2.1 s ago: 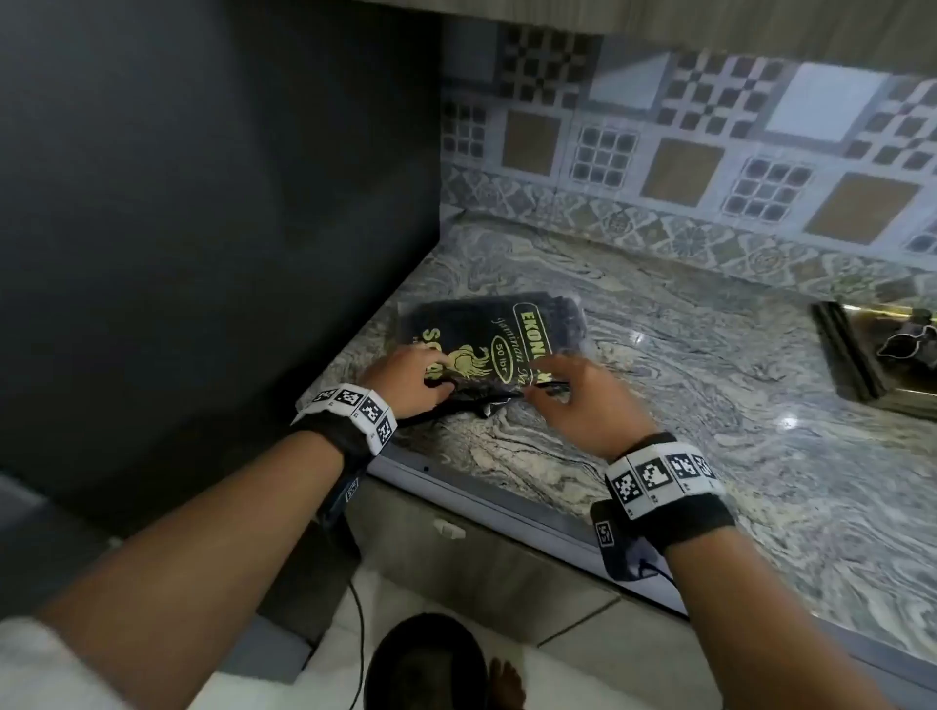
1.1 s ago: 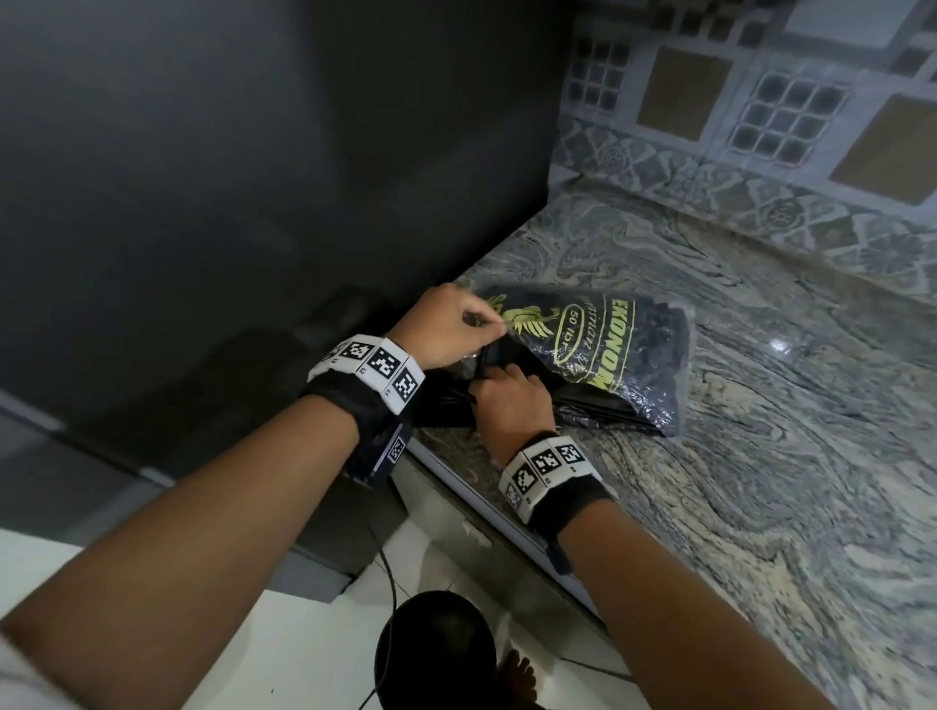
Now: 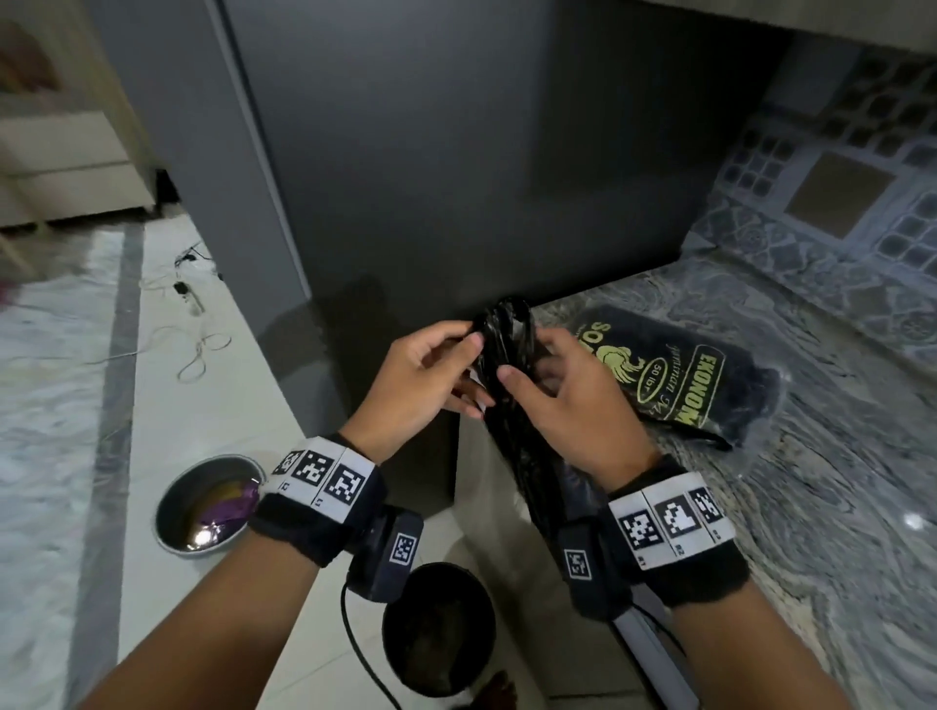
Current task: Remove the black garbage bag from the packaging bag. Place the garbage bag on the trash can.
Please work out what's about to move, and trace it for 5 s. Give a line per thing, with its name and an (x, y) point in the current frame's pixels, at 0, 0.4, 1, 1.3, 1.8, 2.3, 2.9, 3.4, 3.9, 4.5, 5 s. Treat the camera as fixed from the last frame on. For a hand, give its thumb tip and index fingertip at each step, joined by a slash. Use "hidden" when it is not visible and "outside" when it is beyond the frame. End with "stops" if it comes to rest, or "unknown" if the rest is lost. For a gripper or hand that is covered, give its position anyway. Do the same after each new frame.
black garbage bag: (521, 425) (445, 486) (372, 485) (387, 514) (415, 535) (379, 581) (409, 607) (420, 585) (425, 606) (428, 637) (430, 634)
left hand: (481, 339)/(494, 334) (372, 386)/(391, 379) (256, 429)/(285, 420) (334, 466)/(327, 472) (317, 547)/(315, 539) (274, 613)/(280, 603) (346, 635)/(353, 627) (393, 624)/(398, 619) (365, 669)/(365, 674) (381, 656)/(380, 657) (383, 658)/(373, 657)
right hand: (503, 367)/(514, 340) (431, 368)/(422, 358) (417, 383)/(388, 384) (401, 443)/(405, 438) (459, 474)/(444, 466) (459, 502)/(444, 486) (475, 558)/(464, 544) (456, 562)/(457, 560) (475, 575)/(487, 568) (476, 601)/(468, 583) (472, 580)/(487, 588)

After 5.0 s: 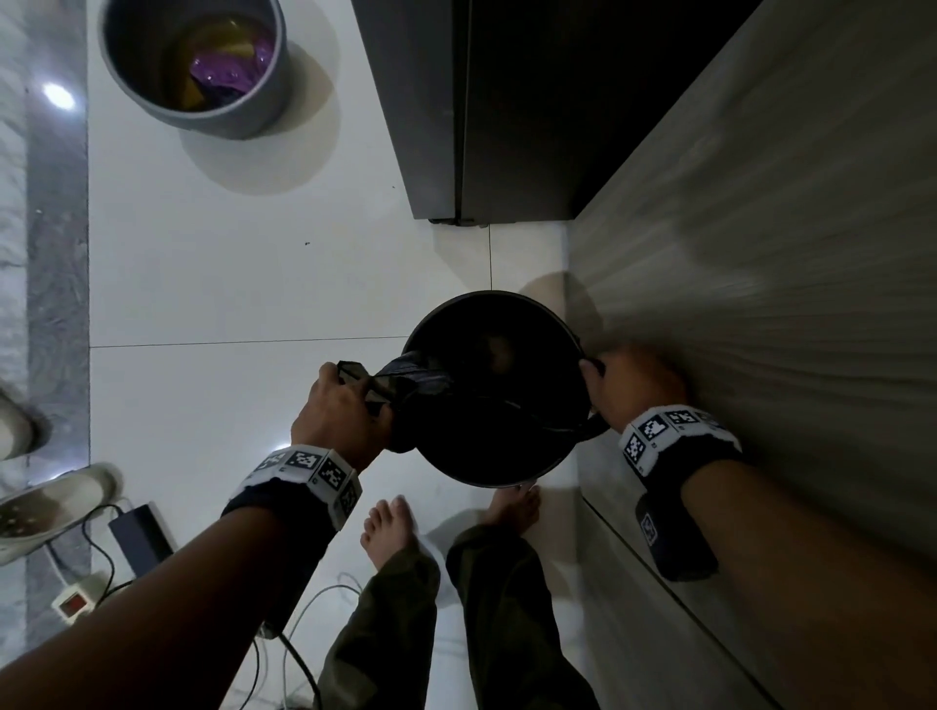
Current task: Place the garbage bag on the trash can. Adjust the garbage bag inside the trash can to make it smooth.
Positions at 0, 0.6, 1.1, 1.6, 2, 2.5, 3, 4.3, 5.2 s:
black garbage bag: (476, 405) (481, 368) (484, 355) (481, 365) (487, 354) (489, 349) (491, 358) (492, 382) (494, 390)
left hand: (388, 404)/(375, 390) (370, 366)/(344, 342) (392, 319)/(365, 321) (403, 334)/(407, 335) (402, 321)/(404, 326) (403, 298)/(421, 300) (439, 321)/(433, 339) (399, 429)/(424, 413) (401, 435)/(419, 417)
right hand: (583, 360)/(598, 381) (608, 320)/(580, 319) (551, 320)/(578, 312) (554, 314)/(556, 320) (571, 306)/(562, 309) (556, 294)/(545, 293) (540, 316)/(550, 341) (576, 444)/(572, 423) (554, 466)/(559, 435)

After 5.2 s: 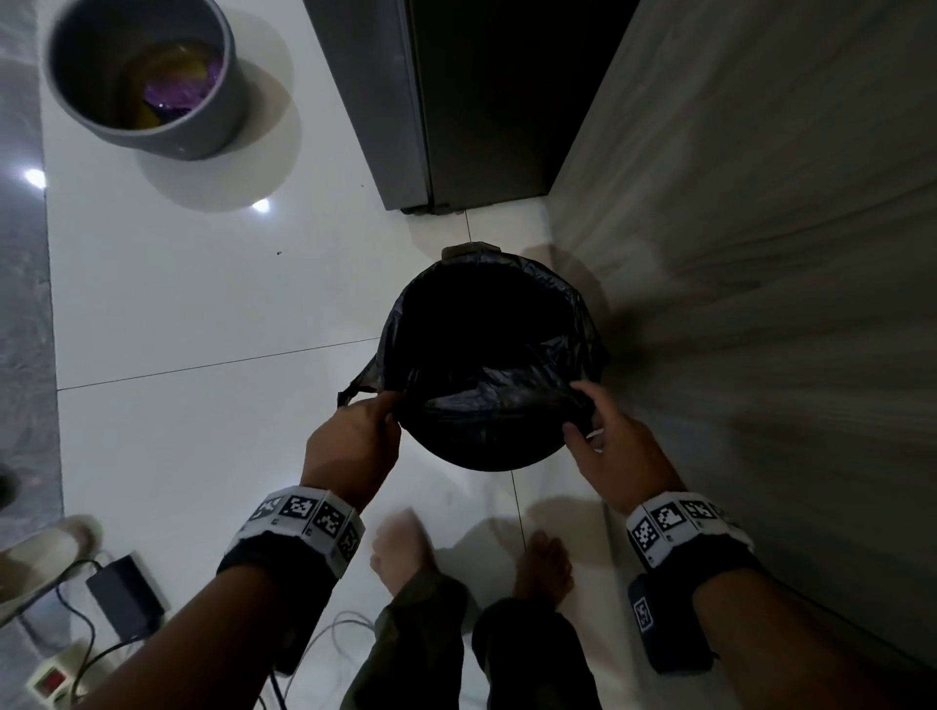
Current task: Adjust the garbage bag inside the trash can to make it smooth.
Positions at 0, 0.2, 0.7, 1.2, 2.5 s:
black garbage bag: (488, 348) (488, 350) (488, 367) (488, 363) (482, 355)
left hand: (389, 412)/(409, 392) (396, 415)/(398, 412) (401, 455)/(407, 452) (417, 459)/(420, 457) (488, 397)/(480, 392)
right hand: (568, 424)/(568, 389) (576, 418)/(574, 414) (583, 459)/(579, 459) (581, 435)/(580, 445) (538, 310)/(531, 290)

